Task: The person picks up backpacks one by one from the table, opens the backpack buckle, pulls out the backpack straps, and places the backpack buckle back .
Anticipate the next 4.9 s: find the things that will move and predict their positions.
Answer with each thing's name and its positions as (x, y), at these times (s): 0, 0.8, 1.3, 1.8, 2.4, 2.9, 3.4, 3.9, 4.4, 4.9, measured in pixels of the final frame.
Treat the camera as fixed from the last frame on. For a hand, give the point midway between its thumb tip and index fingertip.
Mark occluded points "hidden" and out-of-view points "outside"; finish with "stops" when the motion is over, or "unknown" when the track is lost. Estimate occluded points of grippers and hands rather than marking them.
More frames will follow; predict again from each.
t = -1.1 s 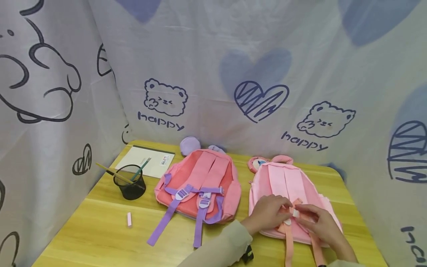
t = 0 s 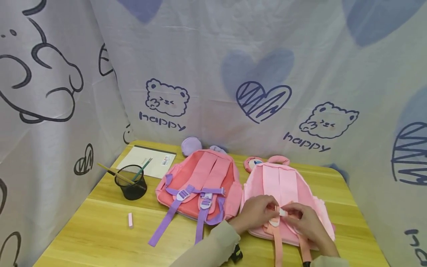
right hand: (276, 209) (275, 211) (277, 212) (279, 210) (281, 204) (278, 200) (272, 206) (272, 207) (273, 203) (274, 202)

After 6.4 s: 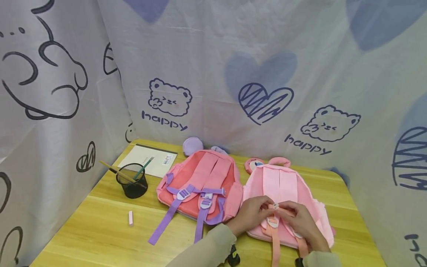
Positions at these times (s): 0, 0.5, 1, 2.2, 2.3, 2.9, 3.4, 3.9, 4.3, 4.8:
left hand: (271, 203) (271, 203) (270, 203) (271, 204) (272, 205) (270, 204) (270, 211) stops

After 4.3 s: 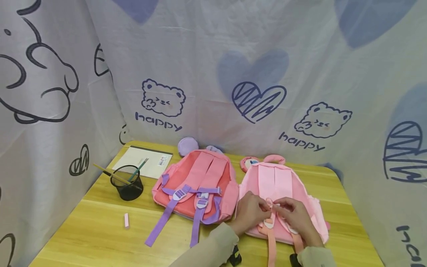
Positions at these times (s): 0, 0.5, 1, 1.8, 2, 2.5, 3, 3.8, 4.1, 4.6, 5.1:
left hand: (265, 209) (266, 210) (266, 211) (270, 204) (270, 204) (272, 194) (272, 192) (268, 188) (269, 189) stops
right hand: (269, 200) (271, 198) (275, 194) (278, 193) (278, 193) (279, 192) (277, 193) (272, 196) stops

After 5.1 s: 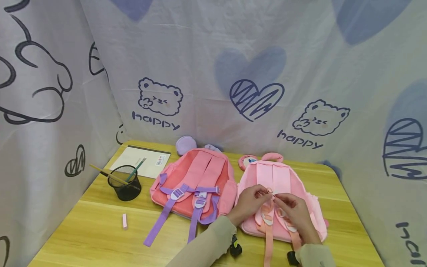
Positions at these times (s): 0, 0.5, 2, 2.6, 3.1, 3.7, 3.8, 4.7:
left hand: (267, 192) (267, 191) (267, 194) (267, 193) (267, 193) (269, 196) (269, 198) (267, 202)

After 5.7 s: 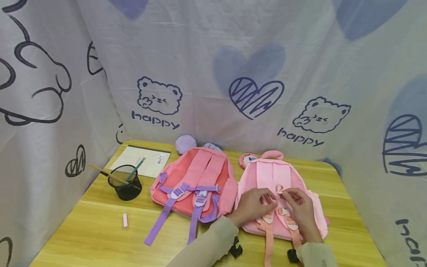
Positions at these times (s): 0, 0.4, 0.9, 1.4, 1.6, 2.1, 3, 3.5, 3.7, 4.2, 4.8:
right hand: (278, 188) (280, 187) (287, 183) (289, 183) (289, 183) (293, 183) (298, 189) stops

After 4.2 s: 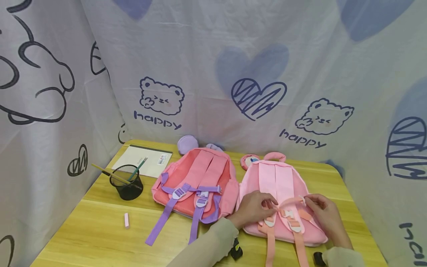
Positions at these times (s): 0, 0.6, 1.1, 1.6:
left hand: (272, 204) (272, 200) (256, 186) (213, 166)
right hand: (298, 194) (300, 192) (299, 188) (299, 185)

